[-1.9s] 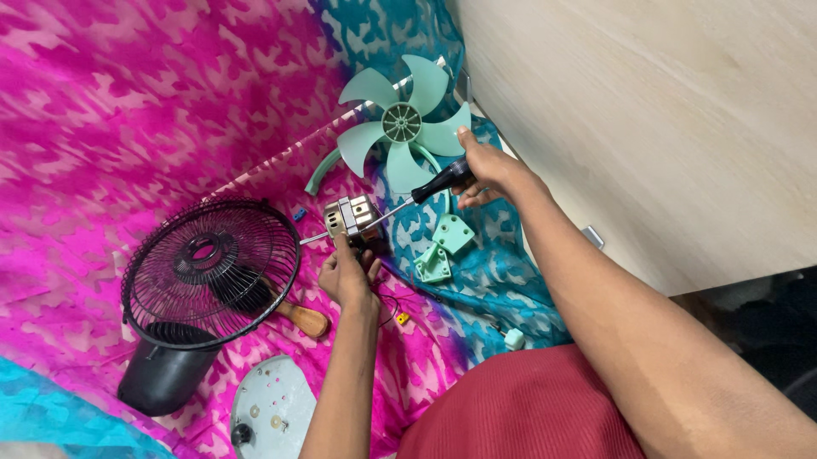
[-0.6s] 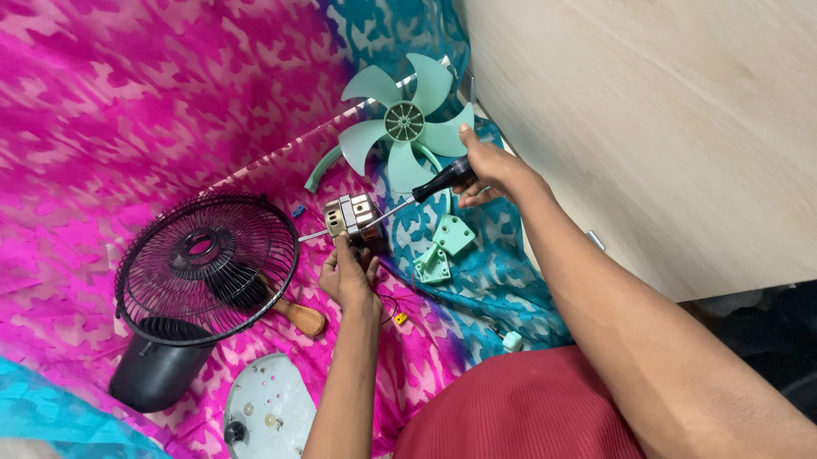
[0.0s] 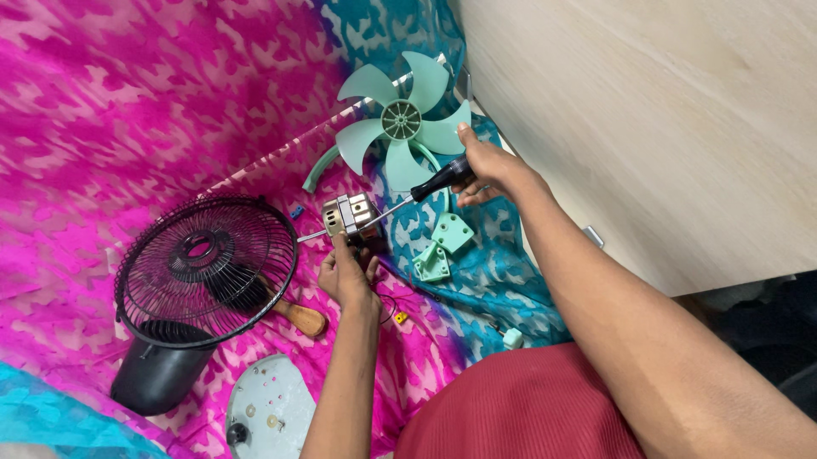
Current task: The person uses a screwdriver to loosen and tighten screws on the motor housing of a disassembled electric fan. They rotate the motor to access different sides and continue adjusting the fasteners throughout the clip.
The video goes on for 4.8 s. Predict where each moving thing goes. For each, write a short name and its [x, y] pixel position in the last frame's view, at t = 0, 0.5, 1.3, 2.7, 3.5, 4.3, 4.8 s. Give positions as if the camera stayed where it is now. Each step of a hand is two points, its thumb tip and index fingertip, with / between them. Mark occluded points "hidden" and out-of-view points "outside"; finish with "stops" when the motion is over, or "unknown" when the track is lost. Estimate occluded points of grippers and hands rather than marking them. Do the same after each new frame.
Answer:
left hand: [340, 231]/[346, 248] [338, 231]/[346, 248] [339, 232]/[347, 250] [363, 229]/[333, 206] [347, 249]/[326, 247] [331, 245]/[331, 250] [332, 246]/[331, 251]
right hand: [463, 124]/[456, 178] [462, 120]/[453, 173] [461, 119]/[456, 166] [447, 145]/[453, 185] [434, 149]/[441, 176] stops

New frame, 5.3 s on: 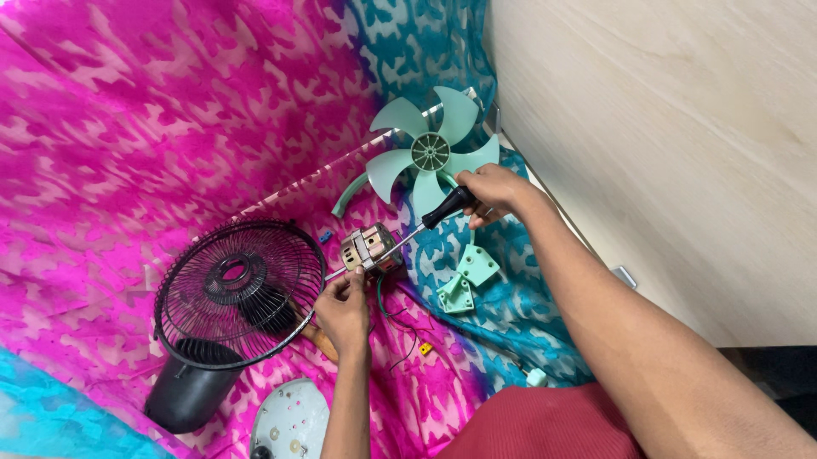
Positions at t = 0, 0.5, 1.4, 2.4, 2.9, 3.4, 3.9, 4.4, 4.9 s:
right hand: [460, 176]/[466, 201] [459, 177]/[465, 203] [459, 177]/[464, 203] [459, 177]/[464, 203] [458, 177]/[464, 203] [459, 177]/[464, 204] [457, 177]/[464, 202] [455, 186]/[450, 178] [461, 168]/[449, 180]

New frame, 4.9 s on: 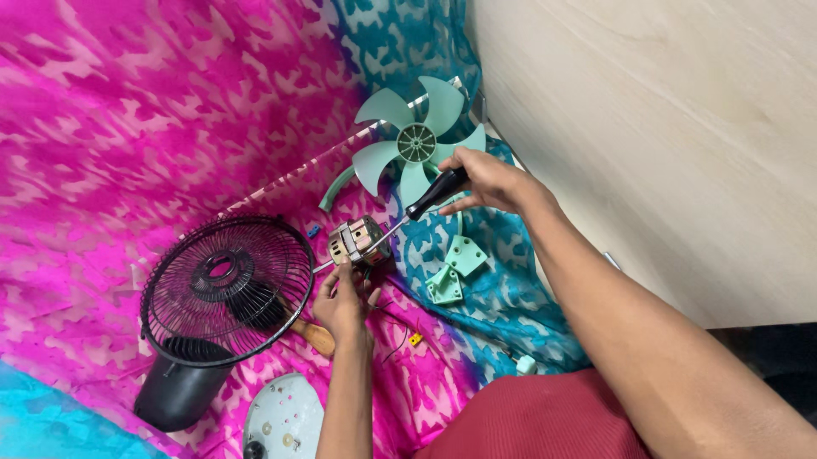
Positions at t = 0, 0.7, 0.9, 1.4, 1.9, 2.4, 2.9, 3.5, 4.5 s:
right hand: [451, 155]/[439, 168] [449, 173]/[447, 187] [443, 164]/[454, 198] [461, 162]/[459, 199] [449, 175]/[444, 171] [439, 173]/[459, 194] [455, 173]/[456, 203] [455, 169]/[456, 205] [462, 170]/[461, 207]

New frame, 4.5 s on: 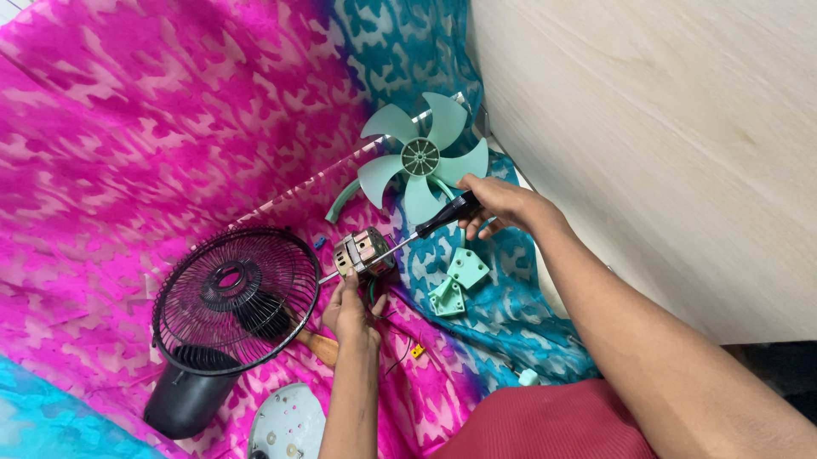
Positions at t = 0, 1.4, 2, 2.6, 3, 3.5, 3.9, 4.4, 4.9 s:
black-handled screwdriver: [428, 227] [427, 229] [427, 228] [426, 227] [426, 228] [426, 224] [419, 218] [427, 226] [386, 245]
metal fan motor: [364, 254] [363, 253] [363, 252] [363, 252] [363, 252] [362, 251] [360, 255] [362, 255] [354, 236]
left hand: [351, 273]/[355, 273] [348, 273]/[351, 271] [351, 273]/[354, 271] [351, 272]/[355, 271] [351, 271]/[356, 270] [351, 273]/[353, 270] [352, 275]/[352, 270] [353, 276]/[355, 273] [375, 254]/[389, 251]
right hand: [462, 183]/[461, 218] [459, 196]/[456, 215] [460, 193]/[456, 213] [458, 193]/[456, 213] [459, 193]/[457, 212] [457, 188]/[453, 203] [436, 180]/[443, 186] [451, 192]/[446, 186] [412, 216]/[425, 234]

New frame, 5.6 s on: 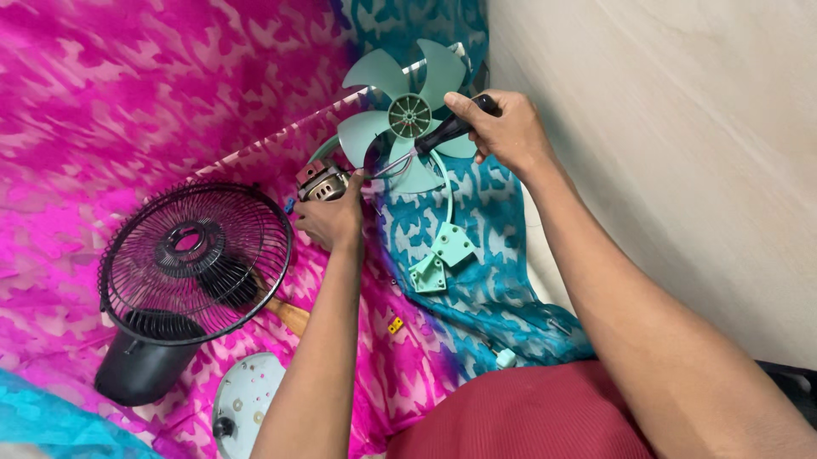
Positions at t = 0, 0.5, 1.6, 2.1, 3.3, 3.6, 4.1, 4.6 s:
black-handled screwdriver: [430, 142] [430, 145] [442, 164] [438, 183] [436, 182] [443, 180] [443, 179] [439, 185]
metal fan motor: [323, 184] [351, 204] [370, 213] [367, 211] [364, 211] [360, 215] stops
left hand: [362, 176]/[299, 205] [373, 224]/[340, 193] [389, 236]/[346, 186] [386, 238]/[346, 188] [388, 240]/[345, 188] [383, 230]/[327, 191] [359, 238]/[349, 230] [368, 236]/[358, 226]
right hand: [451, 97]/[470, 129] [451, 80]/[460, 122] [480, 107]/[473, 130] [476, 132]/[466, 151] [459, 130]/[462, 149] [451, 154]/[470, 150] [459, 153]/[474, 149] [453, 159]/[465, 158]

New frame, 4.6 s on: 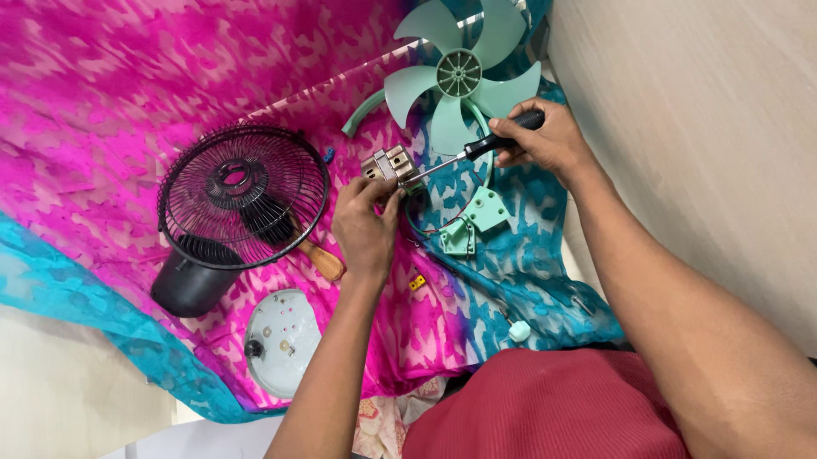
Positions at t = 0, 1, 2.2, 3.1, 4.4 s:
black-handled screwdriver: [476, 149] [475, 149] [472, 155] [471, 161] [526, 95]
left hand: [399, 192]/[390, 180] [389, 192]/[390, 181] [386, 196]/[391, 186] [413, 193]/[390, 137] [403, 212]/[351, 188]
right hand: [494, 122]/[507, 123] [494, 135]/[507, 126] [488, 137]/[495, 141] [494, 147]/[494, 147] [498, 27]/[518, 59]

